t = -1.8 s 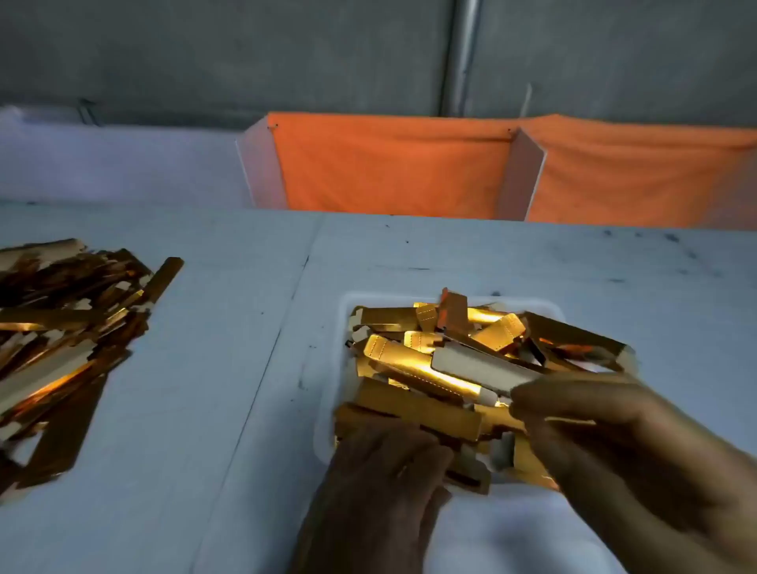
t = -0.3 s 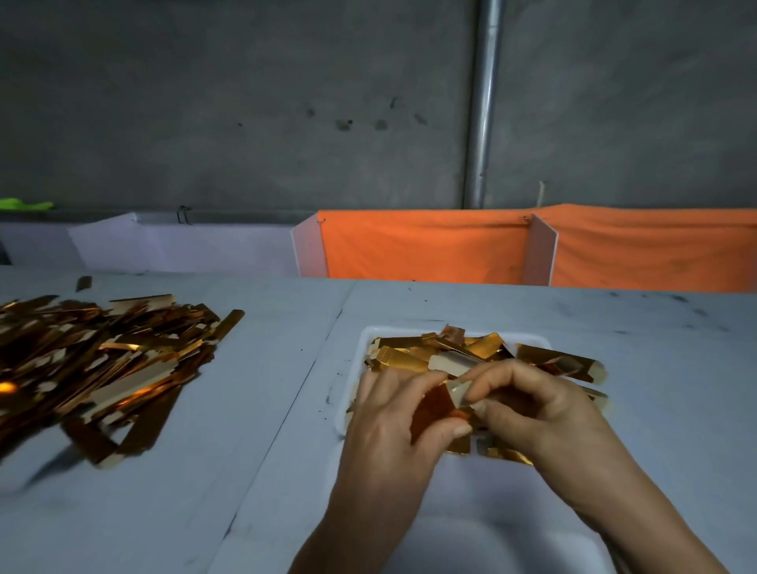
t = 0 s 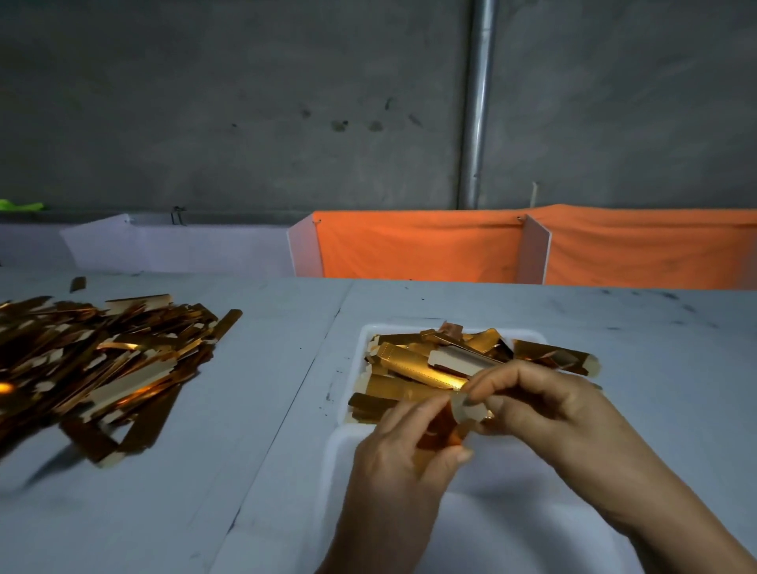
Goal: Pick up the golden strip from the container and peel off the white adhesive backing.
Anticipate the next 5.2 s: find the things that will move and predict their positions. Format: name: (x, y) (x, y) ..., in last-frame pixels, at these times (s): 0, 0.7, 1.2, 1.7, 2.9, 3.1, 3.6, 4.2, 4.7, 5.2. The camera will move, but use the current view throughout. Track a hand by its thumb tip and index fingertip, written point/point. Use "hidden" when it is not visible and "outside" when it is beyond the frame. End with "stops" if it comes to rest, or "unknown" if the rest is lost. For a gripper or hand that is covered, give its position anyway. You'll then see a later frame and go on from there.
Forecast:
golden cardboard strip: (442, 428) (464, 407) (465, 405) (445, 416) (433, 435) (430, 434) (438, 440) (432, 435) stops
left hand: (471, 445)/(472, 392) (477, 430)/(468, 383) (467, 417)/(472, 367) (473, 426)/(476, 400) (480, 441)/(476, 399) (475, 438)/(471, 397) (483, 448)/(490, 425) (481, 439)/(476, 391) (480, 449)/(492, 429) (475, 444)/(483, 429)
right hand: (477, 400)/(469, 405) (471, 384)/(462, 381) (486, 386)/(472, 381) (484, 377)/(478, 391) (482, 392)/(478, 397) (495, 413)/(478, 395) (480, 413)/(484, 399) (486, 410)/(478, 398) (479, 433)/(480, 412) (478, 415)/(480, 410)

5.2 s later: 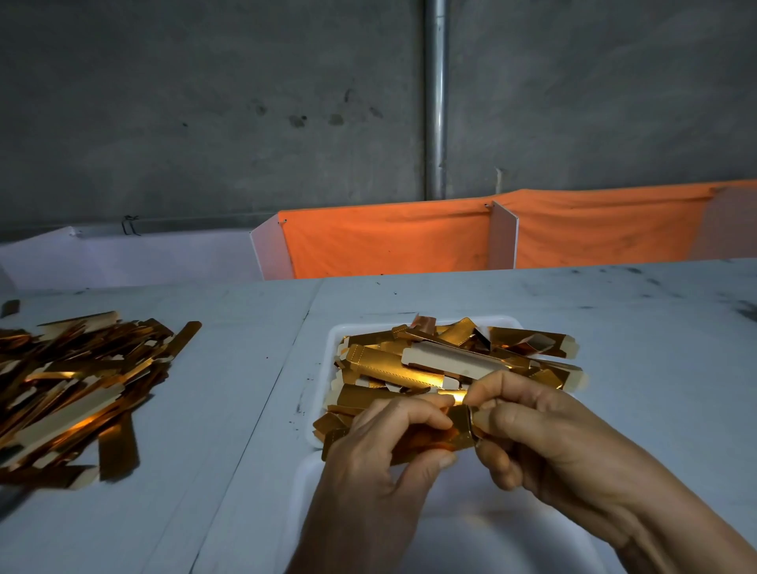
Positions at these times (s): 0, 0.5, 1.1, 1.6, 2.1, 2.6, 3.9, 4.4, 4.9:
golden cardboard strip: (414, 438) (410, 437) (411, 445) (419, 441) (457, 435) (434, 429) (430, 426) (427, 420) (432, 427)
left hand: (455, 456)/(463, 439) (449, 449)/(462, 424) (459, 460)/(463, 411) (465, 466)/(457, 413) (480, 455)/(480, 424) (430, 415)/(394, 373) (467, 453)/(452, 372) (440, 482)/(425, 403) (432, 485)/(432, 412)
right hand: (456, 420)/(458, 416) (451, 418)/(450, 408) (491, 427)/(453, 404) (483, 421)/(452, 414) (467, 376)/(412, 400) (428, 456)/(407, 391) (441, 439)/(433, 360) (432, 421)/(435, 393) (443, 425)/(438, 421)

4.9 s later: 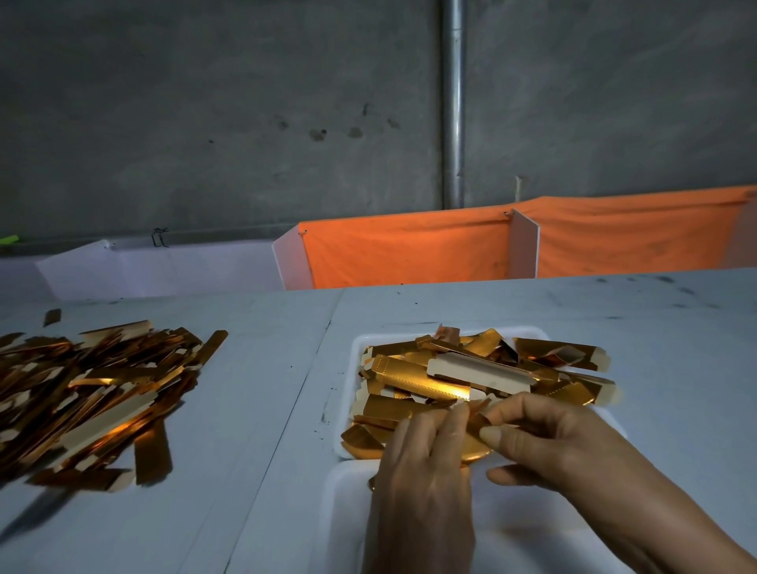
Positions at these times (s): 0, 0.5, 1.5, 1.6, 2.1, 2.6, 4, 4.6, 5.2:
golden cardboard strip: (461, 440) (466, 435) (473, 448) (471, 451) (446, 450) (446, 450) (455, 459) (471, 456) (461, 458)
left hand: (462, 500)/(461, 424) (471, 489)/(472, 417) (475, 427)/(483, 420) (501, 445)/(496, 417) (495, 478)/(487, 410) (502, 485)/(493, 424) (501, 482)/(490, 422) (493, 476)/(489, 417) (512, 487)/(500, 415)
right hand: (474, 438)/(468, 434) (481, 416)/(459, 435) (494, 466)/(482, 416) (503, 458)/(488, 413) (503, 454)/(484, 426) (489, 432)/(490, 417) (487, 450)/(479, 443) (495, 430)/(480, 433) (506, 443)/(485, 423)

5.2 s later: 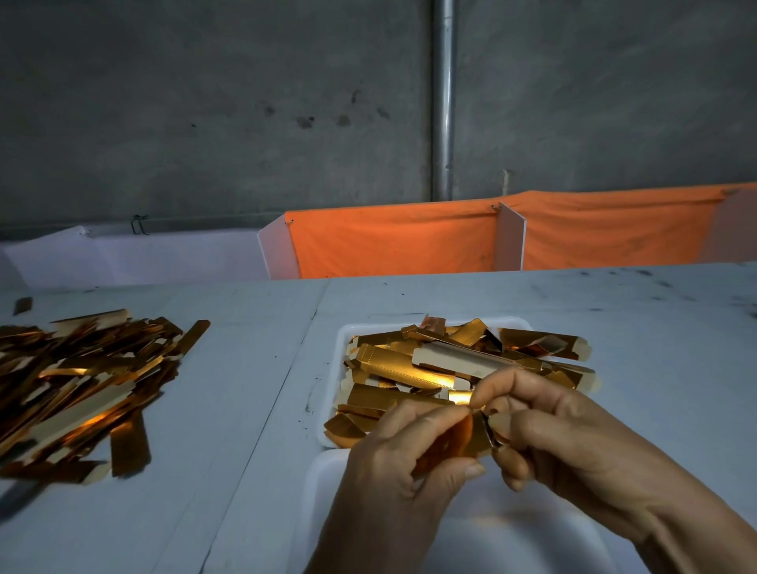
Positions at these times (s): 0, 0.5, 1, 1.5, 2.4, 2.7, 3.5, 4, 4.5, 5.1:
golden cardboard strip: (445, 445) (444, 441) (452, 447) (450, 449) (445, 452) (443, 448) (427, 432) (432, 434) (438, 437) (436, 440)
left hand: (494, 473)/(484, 401) (474, 454)/(469, 417) (486, 461)/(477, 423) (501, 469)/(494, 429) (487, 462)/(487, 428) (505, 476)/(476, 444) (468, 456)/(460, 426) (467, 448)/(464, 409) (484, 463)/(477, 409) (485, 469)/(471, 417)
right hand: (489, 430)/(469, 410) (470, 421)/(468, 415) (491, 438)/(476, 427) (492, 441)/(478, 424) (470, 430)/(470, 427) (481, 429)/(492, 423) (458, 420)/(449, 420) (474, 406)/(459, 394) (467, 419)/(473, 415) (485, 425)/(467, 406)

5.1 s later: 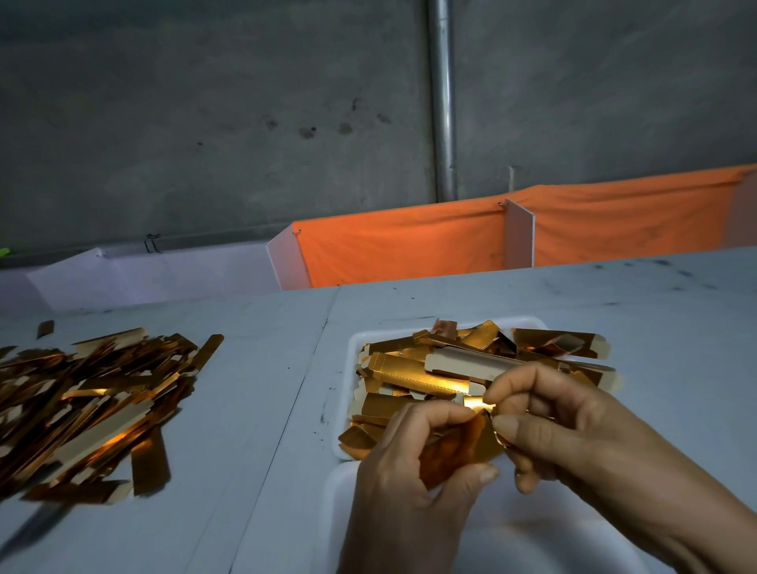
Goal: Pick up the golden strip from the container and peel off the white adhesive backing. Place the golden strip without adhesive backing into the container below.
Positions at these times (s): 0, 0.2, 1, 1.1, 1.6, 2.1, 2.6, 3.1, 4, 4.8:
golden cardboard strip: (452, 452) (454, 454) (459, 462) (462, 464) (462, 465) (452, 462) (476, 467) (482, 534) hidden hidden
golden cardboard strip: hidden hidden hidden hidden hidden hidden hidden (522, 414) (527, 393) (499, 471)
left hand: (505, 480)/(487, 426) (514, 484)/(488, 433) (501, 474)/(493, 436) (507, 480)/(501, 441) (509, 477)/(503, 428) (501, 482)/(496, 436) (498, 468)/(487, 435) (406, 408)/(417, 412) (416, 420)/(434, 408) (487, 450)/(490, 397)
right hand: (502, 435)/(482, 415) (503, 441)/(487, 423) (490, 442)/(488, 425) (496, 446)/(490, 431) (500, 433)/(489, 438) (506, 438)/(472, 432) (515, 443)/(494, 444) (466, 457)/(478, 480) (474, 397)/(460, 371) (483, 421)/(475, 416)

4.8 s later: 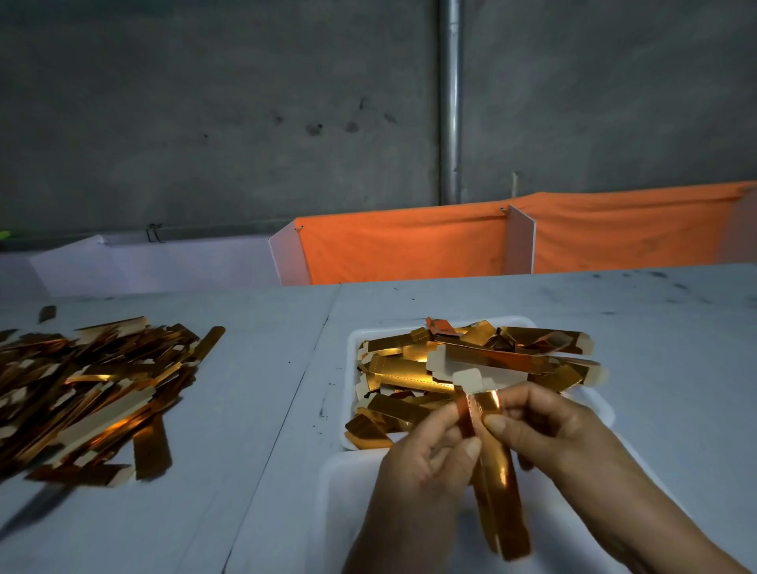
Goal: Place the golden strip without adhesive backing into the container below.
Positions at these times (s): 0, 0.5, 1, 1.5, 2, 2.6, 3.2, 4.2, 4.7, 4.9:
golden cardboard strip: (493, 467) (498, 460) (488, 449) (480, 448) (476, 451) (468, 448) (474, 454) (495, 447) (493, 459) (491, 455)
left hand: (483, 446)/(488, 397) (546, 469)/(486, 374) (508, 450)/(470, 375) (514, 526)/(485, 446) (507, 446)/(468, 373) (495, 442)/(458, 371) (513, 487)/(476, 402) (512, 464)/(510, 407) (477, 435)/(496, 403) (480, 435)/(494, 398)
right hand: (480, 419)/(473, 414) (512, 407)/(493, 427) (506, 413)/(507, 421) (479, 446)/(486, 431) (486, 432)/(487, 415) (473, 430)/(472, 420) (480, 438)/(475, 458) (516, 423)/(506, 428) (520, 423)/(510, 426) (518, 424)/(510, 432)

